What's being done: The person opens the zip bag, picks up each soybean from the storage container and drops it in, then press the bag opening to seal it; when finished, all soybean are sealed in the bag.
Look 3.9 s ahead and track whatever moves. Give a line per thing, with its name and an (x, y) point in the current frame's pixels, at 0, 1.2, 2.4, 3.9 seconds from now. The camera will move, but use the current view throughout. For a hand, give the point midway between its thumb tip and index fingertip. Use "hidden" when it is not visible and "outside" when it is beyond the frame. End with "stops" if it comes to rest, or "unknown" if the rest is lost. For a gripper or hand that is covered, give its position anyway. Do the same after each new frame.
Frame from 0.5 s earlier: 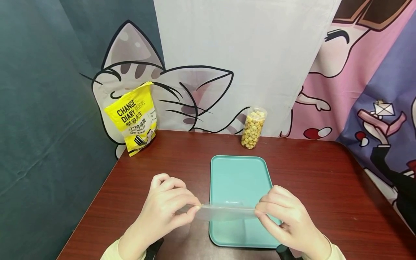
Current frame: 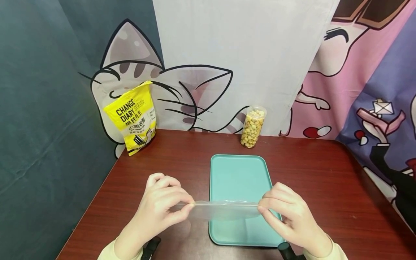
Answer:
clear zip bag with soybeans: (223, 212) (221, 213) (190, 232) hidden
left hand: (191, 205) (180, 205) (130, 208) unknown
right hand: (261, 212) (266, 211) (236, 212) unknown

